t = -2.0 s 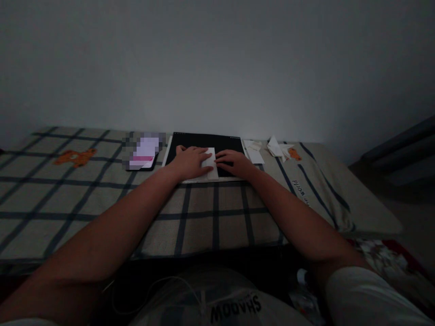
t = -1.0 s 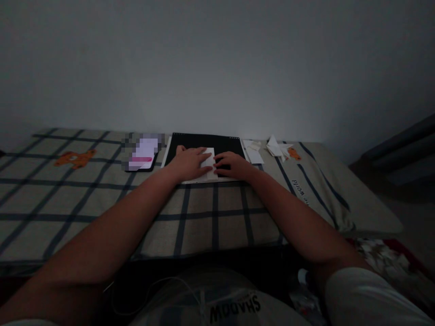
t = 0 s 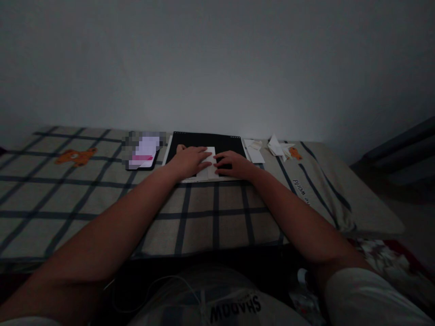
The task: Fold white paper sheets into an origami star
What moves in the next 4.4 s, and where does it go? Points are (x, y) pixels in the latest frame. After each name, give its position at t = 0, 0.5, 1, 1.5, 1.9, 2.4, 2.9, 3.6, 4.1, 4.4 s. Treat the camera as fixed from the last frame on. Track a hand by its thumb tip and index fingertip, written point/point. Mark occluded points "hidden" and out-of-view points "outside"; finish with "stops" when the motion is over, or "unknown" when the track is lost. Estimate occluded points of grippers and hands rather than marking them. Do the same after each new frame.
left hand: (210, 163)/(211, 156) (211, 164)/(211, 156) (211, 170)/(211, 155) (211, 163)/(211, 156) (208, 159)/(210, 156) (209, 171)/(209, 154) (207, 157)/(209, 154) (207, 148)/(206, 150) (207, 151)/(207, 148) (208, 153)/(207, 149)

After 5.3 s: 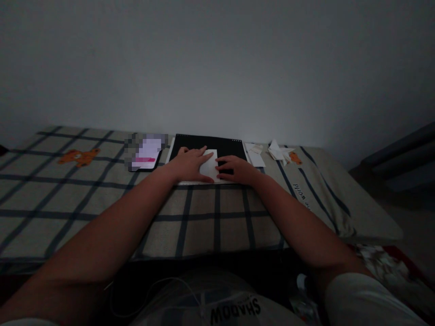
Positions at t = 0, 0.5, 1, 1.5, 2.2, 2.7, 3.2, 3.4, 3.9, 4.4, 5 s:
white paper sheet: (209, 166) (210, 165) (212, 157) (219, 154) (217, 142) (218, 152) (224, 166) (225, 168) (226, 171) (220, 170) (217, 168)
left hand: (213, 183)/(214, 153) (213, 177)/(213, 156) (210, 165)/(212, 157) (208, 157)/(210, 150) (205, 144)/(193, 127) (209, 148)/(209, 151) (213, 154)/(214, 157) (214, 155)/(215, 158) (217, 155)/(218, 157) (217, 156)/(217, 156) (219, 158)/(219, 154)
right hand: (219, 177)/(215, 172) (217, 182)/(213, 174) (225, 164)/(222, 167) (235, 148)/(231, 152) (232, 149)/(238, 152) (230, 149)/(231, 154) (224, 156)/(229, 156) (225, 154)/(231, 157) (220, 158)/(221, 160) (221, 160)/(213, 158) (220, 161)/(214, 157)

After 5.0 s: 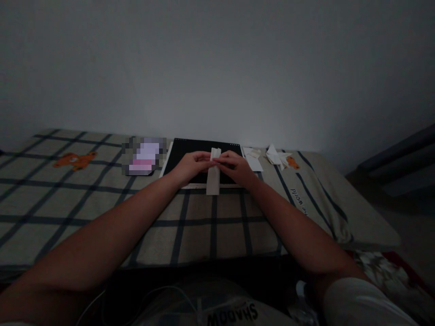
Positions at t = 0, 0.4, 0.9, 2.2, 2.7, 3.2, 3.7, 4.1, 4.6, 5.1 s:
right hand: (218, 166)/(212, 161) (222, 157)/(221, 150) (221, 155)/(218, 157) (219, 156)/(219, 159) (221, 154)/(223, 162) (222, 154)/(226, 161) (218, 158)/(219, 162) stops

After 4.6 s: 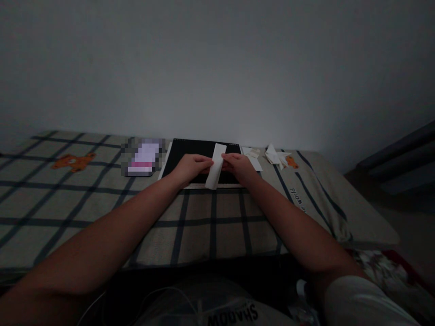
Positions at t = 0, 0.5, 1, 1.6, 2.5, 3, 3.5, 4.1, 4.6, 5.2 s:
white paper sheet: (215, 167) (217, 165) (215, 161) (217, 160) (216, 157) (214, 155) (217, 153) (215, 150) stops

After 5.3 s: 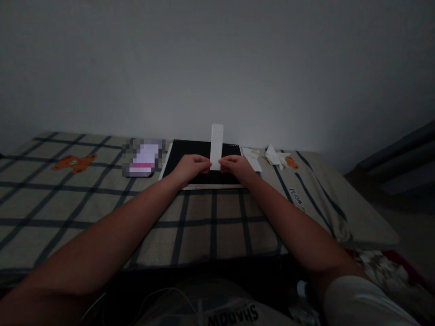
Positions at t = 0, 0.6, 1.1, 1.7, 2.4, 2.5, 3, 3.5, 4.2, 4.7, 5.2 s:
white paper sheet: (216, 148) (212, 146) (211, 144) (220, 152) (214, 159) (214, 156) (212, 160) (214, 159) (216, 141) (216, 149) (213, 157)
left hand: (213, 164)/(212, 164) (212, 160)/(210, 161) (211, 159)/(209, 160) (217, 164)/(214, 166) (217, 163)/(214, 158) (216, 161)/(209, 157) (215, 160)/(210, 157) (212, 155)/(206, 161) (209, 149)/(208, 153) (210, 158)/(205, 143) (213, 160)/(209, 158)
right hand: (217, 161)/(219, 163) (216, 163)/(217, 163) (215, 166)/(217, 165) (221, 156)/(222, 158) (217, 162)/(215, 162) (217, 160)/(218, 162) (220, 157)/(221, 162) (221, 156)/(223, 161) (225, 151)/(223, 154) (223, 156)/(227, 148) (221, 158)/(222, 157)

